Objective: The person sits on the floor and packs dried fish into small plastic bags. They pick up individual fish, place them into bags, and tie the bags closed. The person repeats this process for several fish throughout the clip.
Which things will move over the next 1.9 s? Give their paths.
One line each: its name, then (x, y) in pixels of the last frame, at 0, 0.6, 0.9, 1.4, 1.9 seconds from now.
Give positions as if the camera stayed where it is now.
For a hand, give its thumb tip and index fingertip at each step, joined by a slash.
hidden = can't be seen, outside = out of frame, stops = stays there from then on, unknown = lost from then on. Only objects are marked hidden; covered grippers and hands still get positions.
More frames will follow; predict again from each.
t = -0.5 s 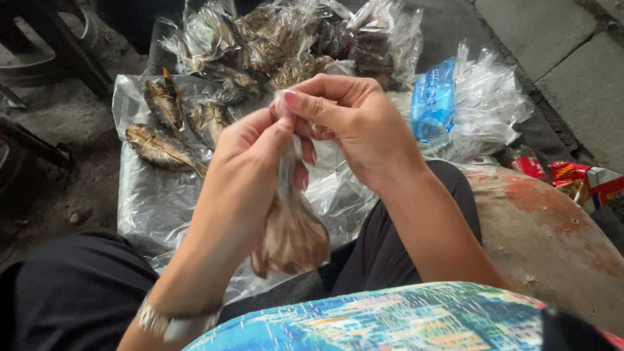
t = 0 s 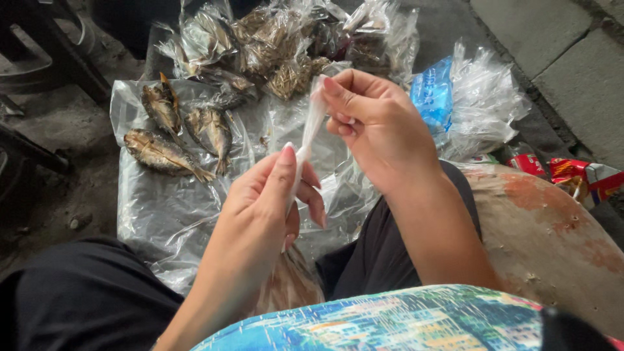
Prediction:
small clear plastic bag of dried fish: (291, 268) (295, 261) (298, 259) (306, 254) (283, 195)
left hand: (284, 145)/(320, 177) (309, 148)/(330, 165) (305, 155)/(333, 174) (317, 155)/(344, 183) (230, 85)/(266, 88)
right hand: (328, 82)/(326, 94) (335, 46)/(335, 65) (311, 89)/(290, 109) (324, 55)/(308, 78) (276, 195)/(261, 167)

